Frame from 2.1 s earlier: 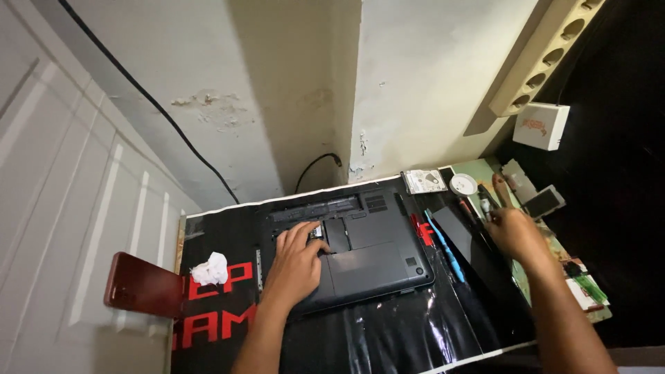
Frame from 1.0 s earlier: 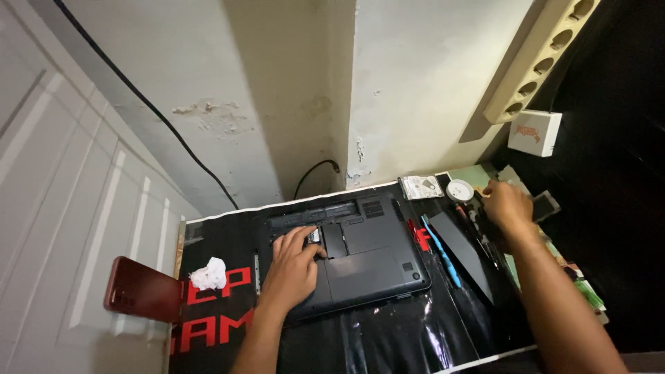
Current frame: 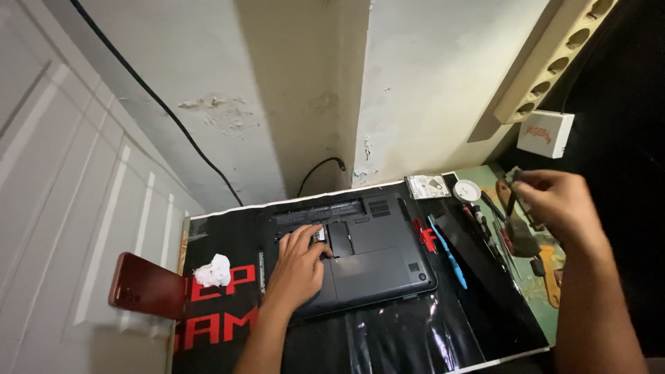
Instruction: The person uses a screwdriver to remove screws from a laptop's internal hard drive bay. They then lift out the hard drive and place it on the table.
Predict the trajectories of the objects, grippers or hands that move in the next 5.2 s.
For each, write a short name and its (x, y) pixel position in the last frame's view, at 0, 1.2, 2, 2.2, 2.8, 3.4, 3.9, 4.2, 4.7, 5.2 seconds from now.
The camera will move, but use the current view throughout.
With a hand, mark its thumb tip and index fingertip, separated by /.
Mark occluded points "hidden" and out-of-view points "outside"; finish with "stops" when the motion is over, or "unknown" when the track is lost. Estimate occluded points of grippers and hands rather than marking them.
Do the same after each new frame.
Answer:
black precision screwdriver: (511, 202) (350, 227) (348, 230) (341, 234) (324, 240) (327, 244) (345, 230) (337, 236) (325, 236) (320, 239)
left hand: (316, 261)/(329, 256) (324, 253)/(336, 246) (317, 259)/(336, 247) (311, 255)/(330, 245) (263, 242)/(276, 224) (266, 242)/(279, 224) (268, 243)/(282, 225) (272, 242)/(288, 226) (307, 246)/(318, 237) (328, 242)/(333, 245)
right hand: (509, 187)/(510, 181) (353, 230)/(360, 202) (351, 234)/(355, 209) (346, 236)/(345, 213) (327, 245)/(315, 230) (334, 246)/(324, 233) (354, 225)/(355, 202) (342, 235)/(343, 216) (328, 235)/(327, 221) (322, 239)/(322, 223)

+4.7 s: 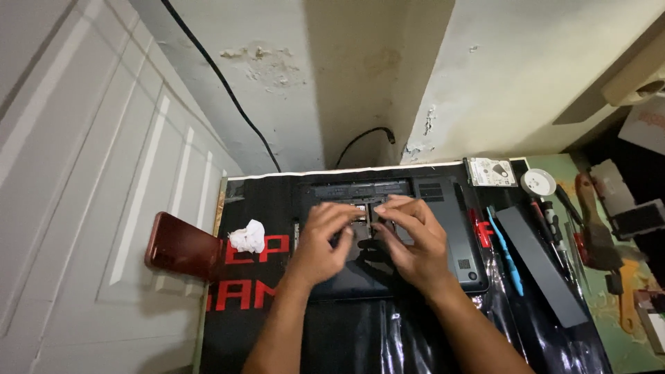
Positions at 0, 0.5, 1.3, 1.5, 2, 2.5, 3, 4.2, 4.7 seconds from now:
black precision screwdriver: (372, 223) (367, 226) (370, 224) (370, 227) (371, 228) (368, 223) (386, 221) (417, 203) (414, 207)
left hand: (348, 229)/(362, 221) (372, 228)/(377, 231) (373, 228)/(372, 235) (383, 228)/(375, 235) (378, 230)/(380, 228) (379, 229)/(369, 232) (354, 246)/(359, 239) (359, 227)/(364, 240) (357, 228)/(364, 242)
right hand: (375, 222)/(377, 207) (368, 226)/(371, 209) (374, 224)/(366, 212) (376, 227)/(371, 215) (384, 222)/(376, 213) (373, 226)/(369, 212) (386, 225)/(388, 201) (415, 208)/(429, 178) (419, 204)/(433, 179)

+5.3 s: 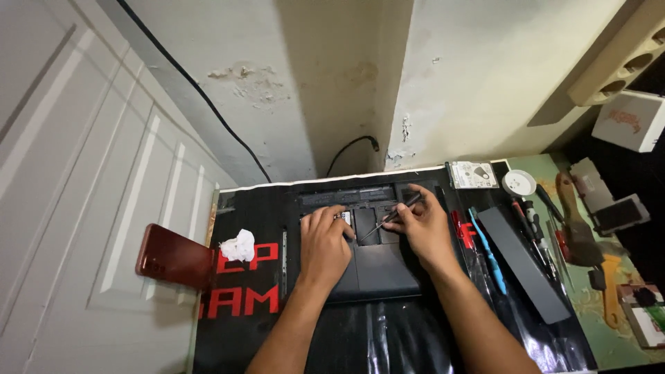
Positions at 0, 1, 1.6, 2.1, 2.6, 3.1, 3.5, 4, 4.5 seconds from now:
black precision screwdriver: (400, 210) (366, 247) (372, 249) (423, 231) (433, 228) (409, 217) (402, 221) (399, 224) (382, 234)
left hand: (340, 229)/(349, 239) (326, 234)/(338, 221) (328, 234)/(339, 223) (331, 235)/(344, 238) (339, 235)/(351, 248) (345, 230)/(350, 246) stops
right hand: (402, 207)/(413, 187) (363, 255)/(361, 247) (366, 259)/(359, 249) (413, 195)/(409, 212) (437, 196)/(440, 221) (411, 206)/(407, 220) (397, 214)/(393, 222) (393, 216)/(389, 222) (380, 232)/(391, 209)

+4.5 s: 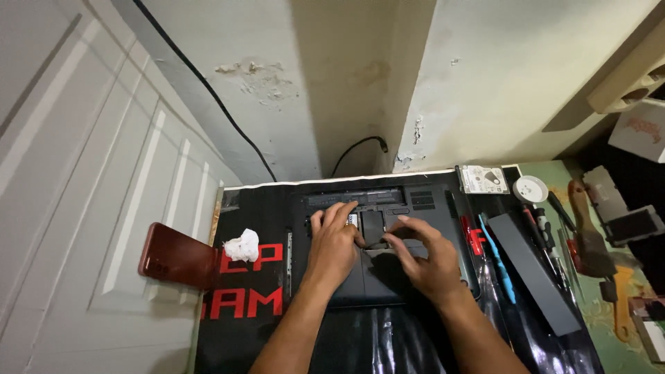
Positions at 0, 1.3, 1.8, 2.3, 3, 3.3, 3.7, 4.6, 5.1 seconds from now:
black precision screwdriver: (390, 235) (361, 238) (365, 236) (367, 234) (500, 228) (501, 274) (493, 274) stops
red and black screwdriver: (533, 224) (533, 224) (533, 224) (533, 224) (533, 224) (533, 224) (531, 215) (409, 205) (407, 209)
left hand: (356, 232)/(359, 244) (361, 235)/(355, 240) (361, 238)/(358, 242) (360, 237)/(360, 241) (346, 238)/(358, 224) (346, 240)/(359, 222) (346, 237)/(361, 223) (339, 233)/(357, 226) (340, 233)/(356, 226)
right hand: (390, 234)/(403, 211) (363, 239)/(356, 229) (370, 235)/(364, 222) (371, 237)/(367, 219) (494, 239)/(498, 232) (497, 270)/(503, 266) (531, 229)/(537, 225) (399, 215)/(410, 192) (387, 221)/(400, 204)

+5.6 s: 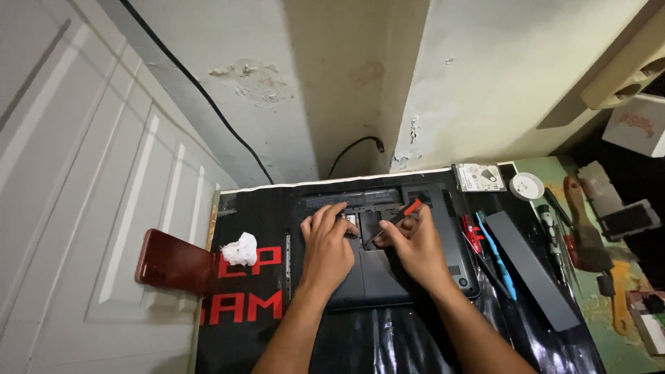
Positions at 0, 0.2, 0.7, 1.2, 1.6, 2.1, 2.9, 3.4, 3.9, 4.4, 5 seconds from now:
red and black screwdriver: (403, 214) (402, 211) (390, 205) (370, 195) (361, 198) (362, 197) (376, 196) (380, 203) (362, 195) (343, 197) (339, 198)
left hand: (339, 238)/(355, 237) (341, 238)/(355, 236) (345, 229)/(357, 225) (345, 228)/(353, 225) (345, 228)/(351, 224) (345, 233)/(354, 239) (344, 232)/(354, 240) (345, 233)/(354, 239) (341, 230)/(349, 234) (334, 229)/(343, 231) (334, 231)/(341, 230)
right hand: (385, 225)/(399, 210) (381, 223)/(397, 209) (372, 215)/(381, 208) (359, 212)/(366, 212) (354, 213)/(359, 218) (354, 214)/(357, 222) (362, 209)/(362, 215) (364, 216)/(363, 219) (356, 206)/(362, 215) (342, 209)/(348, 221) (341, 208)/(349, 222)

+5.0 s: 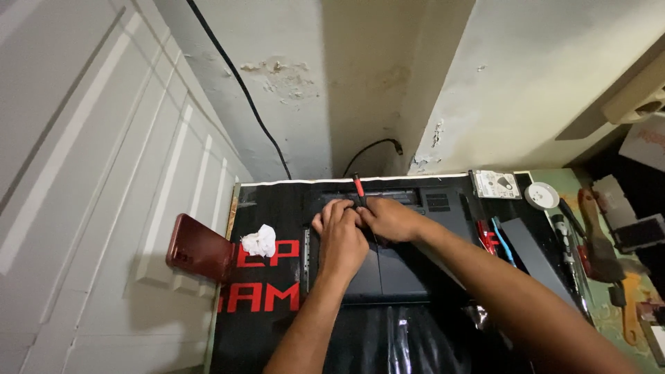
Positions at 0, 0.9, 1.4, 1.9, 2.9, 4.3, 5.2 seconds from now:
red and black screwdriver: (362, 195) (362, 193) (485, 208) (424, 275) (474, 270) (447, 290) (632, 261)
black laptop drive bay cover: (416, 270) (416, 270) (416, 270) (422, 278) (425, 271) (386, 244) (613, 207)
left hand: (352, 228)/(359, 227) (353, 228)/(360, 228) (392, 252)/(381, 250) (396, 253)/(386, 250) (397, 247)/(385, 250) (379, 283)/(372, 212) (393, 244)/(391, 215)
right hand: (360, 206)/(366, 220) (360, 208)/(364, 225) (450, 196)/(452, 204) (402, 254)/(402, 244) (441, 251)/(444, 241) (423, 270)/(428, 260) (630, 242)/(635, 239)

